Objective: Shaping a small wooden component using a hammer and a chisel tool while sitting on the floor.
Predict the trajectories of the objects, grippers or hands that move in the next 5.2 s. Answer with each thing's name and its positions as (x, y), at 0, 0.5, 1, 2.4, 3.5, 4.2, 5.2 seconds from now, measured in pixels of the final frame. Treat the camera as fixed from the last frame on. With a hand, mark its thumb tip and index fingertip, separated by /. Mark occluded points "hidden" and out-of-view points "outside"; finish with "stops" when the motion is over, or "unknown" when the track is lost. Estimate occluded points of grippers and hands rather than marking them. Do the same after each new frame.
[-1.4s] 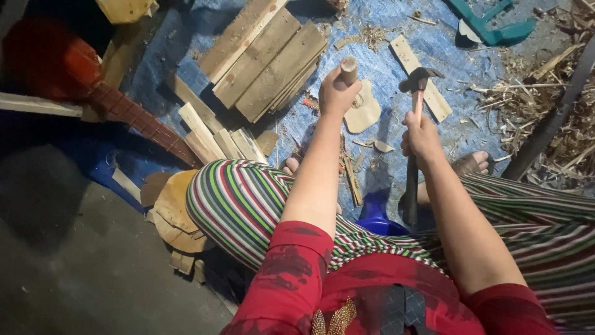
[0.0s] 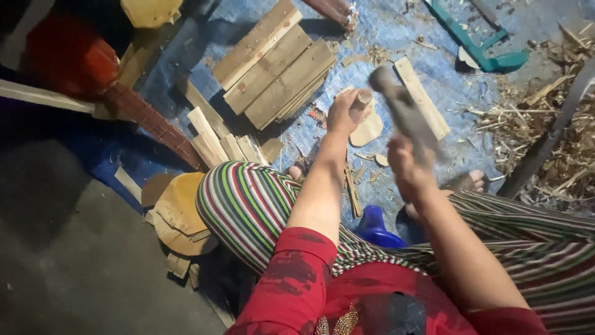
claw hammer with black grip: (407, 135) (394, 132) (460, 117) (486, 125) (398, 128) (445, 109) (397, 122)
wooden-handled chisel: (361, 102) (359, 108) (351, 92) (364, 96) (369, 100) (364, 93) (368, 103)
left hand: (371, 110)/(362, 94) (374, 109)/(364, 98) (362, 98)/(352, 89) (370, 106)/(372, 87) (375, 107)/(375, 95) (373, 100)/(363, 87) (378, 106)/(368, 100)
right hand: (400, 144)/(395, 138) (402, 149)/(390, 144) (459, 140)/(423, 141) (475, 144)/(447, 141) (395, 135)/(389, 142) (446, 123)/(418, 132) (394, 138)/(387, 144)

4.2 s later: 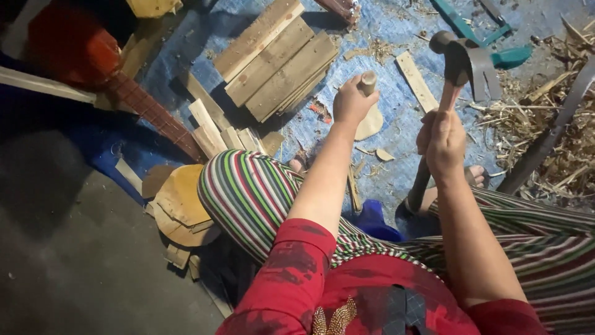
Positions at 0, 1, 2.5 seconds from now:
claw hammer with black grip: (448, 100) (400, 115) (404, 150)
left hand: (376, 93)/(366, 81) (381, 100)/(371, 94) (385, 67)/(375, 67)
right hand: (449, 114)/(420, 125) (396, 131)/(389, 137) (403, 133)/(392, 149)

